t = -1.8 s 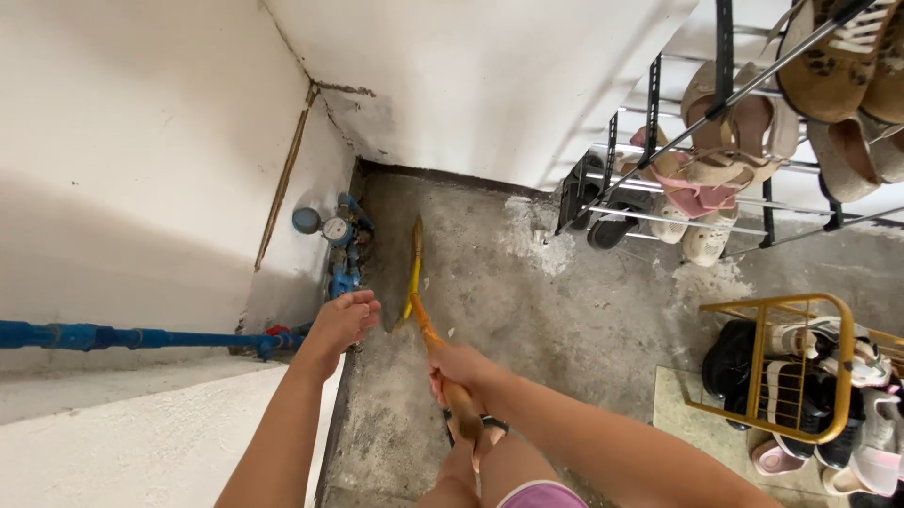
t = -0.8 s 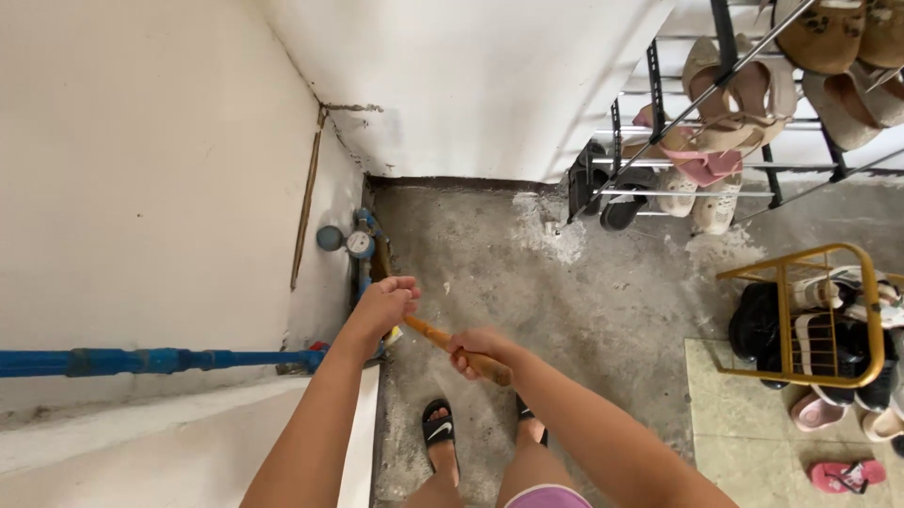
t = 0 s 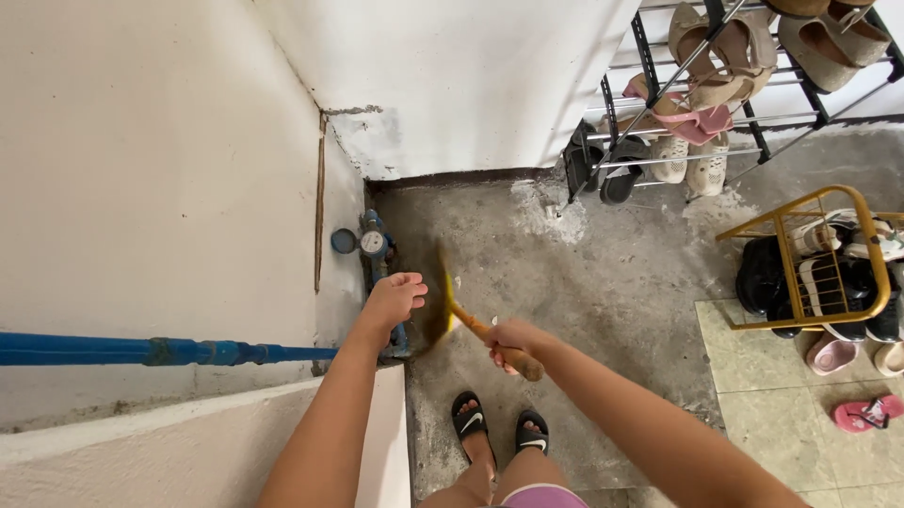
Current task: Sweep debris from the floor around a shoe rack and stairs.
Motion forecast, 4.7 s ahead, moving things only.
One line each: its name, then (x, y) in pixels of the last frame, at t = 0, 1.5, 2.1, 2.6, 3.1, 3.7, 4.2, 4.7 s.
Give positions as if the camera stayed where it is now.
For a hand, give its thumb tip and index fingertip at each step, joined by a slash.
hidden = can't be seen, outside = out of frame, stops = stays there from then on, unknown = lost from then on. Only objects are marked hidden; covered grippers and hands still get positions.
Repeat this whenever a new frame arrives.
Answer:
broom with yellow head and orange wooden handle: (468, 319) (461, 316) (523, 321) (460, 302) (453, 246) (438, 180) (445, 173) (461, 179)
left hand: (417, 286)/(419, 277) (439, 300)/(447, 294) (438, 305)/(440, 295) (421, 293)/(425, 283) (400, 276)/(406, 266) (384, 199)/(391, 197) (391, 165)/(396, 166) (418, 150)/(423, 151)
right hand: (486, 343)/(486, 348) (477, 344)/(479, 346) (525, 345)/(526, 355) (491, 316)/(484, 322) (480, 272)/(481, 276) (441, 188)/(440, 193) (461, 176)/(454, 183) (495, 171)/(475, 183)

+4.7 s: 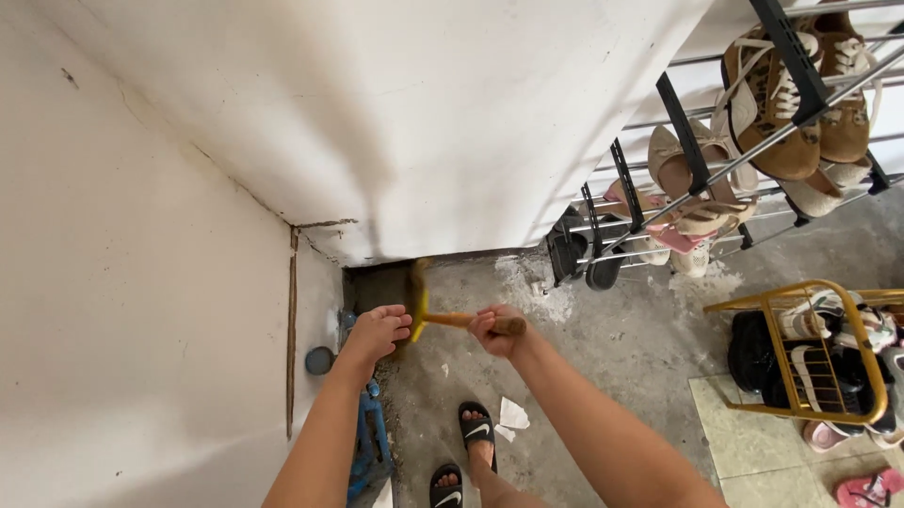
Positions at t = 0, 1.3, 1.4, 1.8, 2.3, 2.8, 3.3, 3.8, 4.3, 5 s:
broom with yellow head and orange wooden handle: (445, 319) (478, 376) (505, 401) (481, 423) (608, 469) (555, 507) (633, 488) outside outside outside
larger white paper scrap: (513, 413) (513, 413) (518, 414) (542, 418) (581, 423) (625, 436) stops
left hand: (396, 318)/(402, 309) (424, 382)/(430, 368) (430, 388)/(436, 374) (475, 395)/(480, 389) (499, 429)/(495, 412) (536, 450)/(537, 429) (528, 459)/(524, 438) (525, 469)/(523, 447) (527, 470)/(529, 456) (544, 496)/(541, 491)
right hand: (480, 311)/(459, 321) (499, 390)/(490, 388) (507, 417)/(509, 417) (529, 479)/(519, 471) (623, 501)/(628, 506) outside outside outside outside outside

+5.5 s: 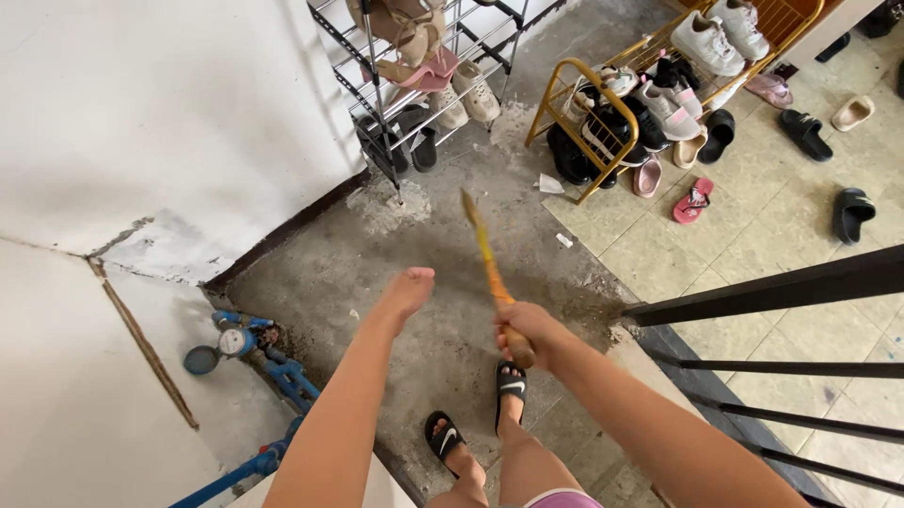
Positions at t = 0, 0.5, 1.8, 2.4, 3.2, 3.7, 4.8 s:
broom with yellow head and orange wooden handle: (499, 289) (463, 261) (532, 193) (537, 197) (526, 185) (504, 204) (510, 189)
small narrow white paper scrap: (564, 240) (584, 234) stops
left hand: (430, 281)/(431, 274) (426, 240)/(423, 236) (470, 204)/(468, 201) (450, 214)/(451, 210) (439, 227)/(437, 223) (442, 230)/(439, 225) (448, 228)/(447, 224)
right hand: (496, 318)/(500, 317) (501, 253)/(492, 264) (550, 217)/(554, 210) (543, 208)/(538, 193) (528, 190)/(518, 182) (506, 212)/(505, 201) (509, 196)/(501, 183)

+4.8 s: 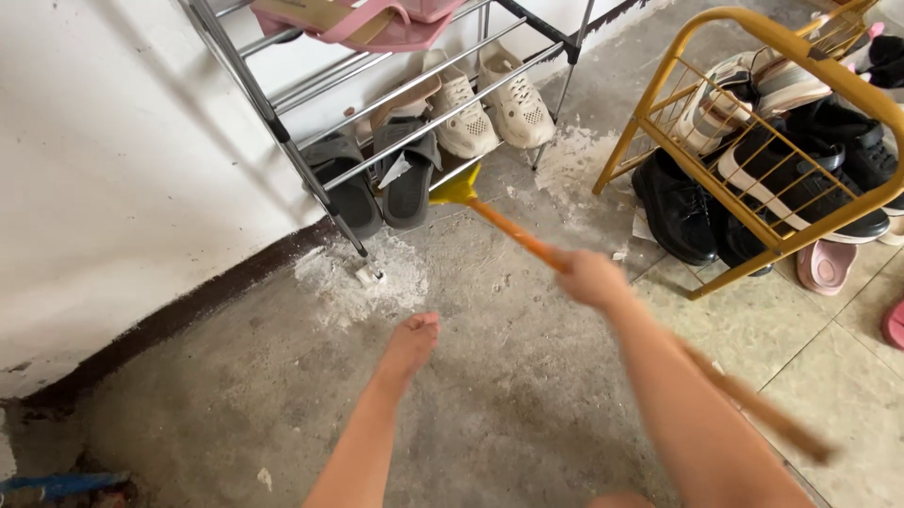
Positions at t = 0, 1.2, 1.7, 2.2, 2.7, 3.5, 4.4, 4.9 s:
broom with yellow head and orange wooden handle: (565, 264) (546, 274) (676, 276) (695, 307) (667, 374) (663, 167) (578, 155) outside
left hand: (436, 330)/(437, 319) (421, 336)/(425, 325) (422, 289)/(425, 278) (416, 298)/(422, 282) (352, 214)/(402, 203) (361, 142)/(419, 164) (513, 65)/(509, 101) (323, 146)/(383, 169)
right hand: (563, 278)/(547, 251) (547, 287)/(536, 264) (699, 291)/(667, 273) (715, 310)/(706, 317) outside (754, 252)/(772, 275) (693, 188)/(674, 202) (705, 250)/(681, 268)

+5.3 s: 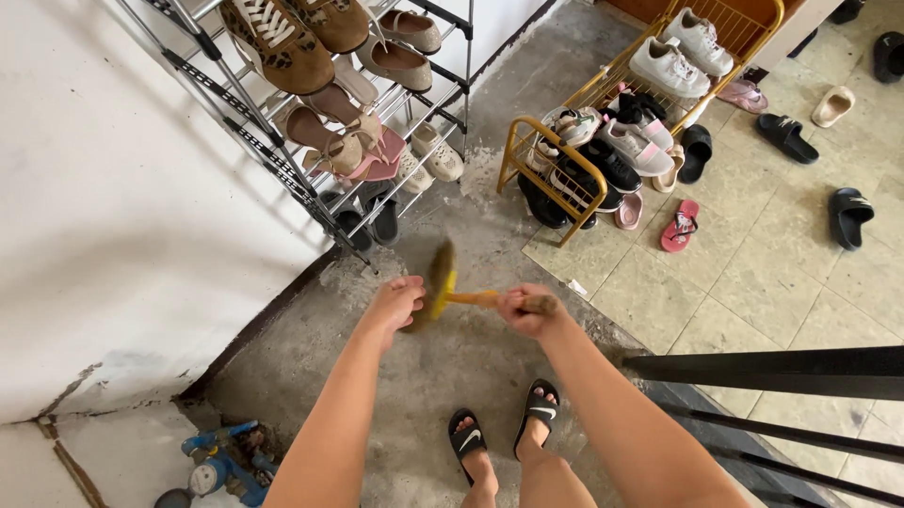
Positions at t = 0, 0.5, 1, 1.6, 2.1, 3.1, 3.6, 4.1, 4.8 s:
broom with yellow head and orange wooden handle: (477, 298) (511, 294) (550, 327) (514, 304) (485, 341) (737, 216) (786, 173) (848, 93) outside
left hand: (419, 290)/(423, 282) (431, 295)/(433, 285) (462, 307)/(466, 297) (448, 302)/(449, 289) (428, 317)/(432, 307) (626, 164)/(619, 161) (698, 93)/(694, 98) (811, 18)/(804, 28) outside
right hand: (510, 289)/(499, 295) (487, 291)/(490, 291) (576, 323)/(567, 325) (509, 284)/(503, 291) (532, 321)/(509, 332) (800, 155)/(792, 150) (888, 118)/(873, 116) outside outside

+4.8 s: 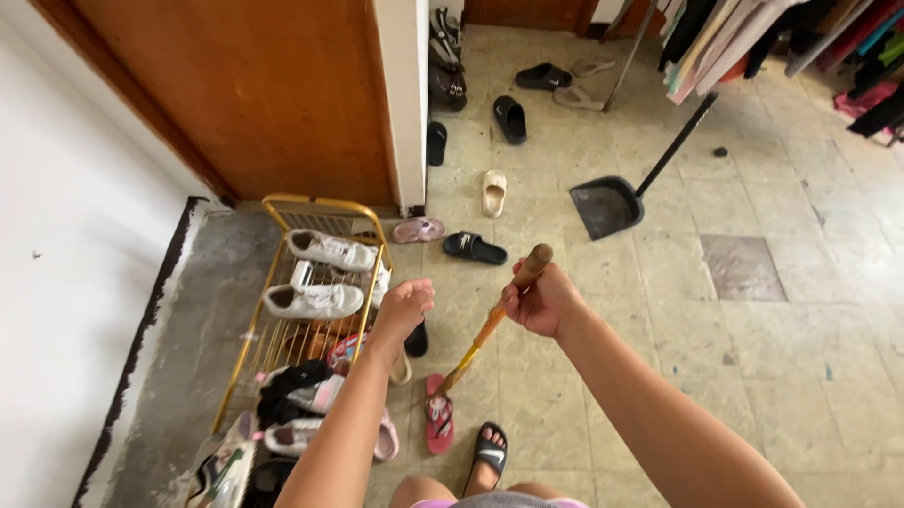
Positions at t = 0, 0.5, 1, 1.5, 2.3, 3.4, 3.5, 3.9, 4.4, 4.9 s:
broom with yellow head and orange wooden handle: (493, 319) (522, 215) (484, 117) (461, 96) (447, 97) stops
left hand: (425, 293)/(431, 285) (456, 214)/(458, 212) (436, 106)/(438, 110) (407, 75)/(405, 79) (399, 71)/(393, 79) (347, 165)/(341, 172) (336, 173)/(331, 179) (298, 195)/(294, 200) (295, 203)/(295, 210) (289, 208)/(288, 215)
right hand: (525, 259)/(521, 269) (538, 171)/(539, 181) (502, 60)/(504, 69) (472, 39)/(468, 47) (425, 29)/(425, 62) (353, 111)/(360, 114) (341, 124)/(347, 129) (309, 146)/(315, 150) (302, 181)/(300, 179) (302, 212)/(306, 213)

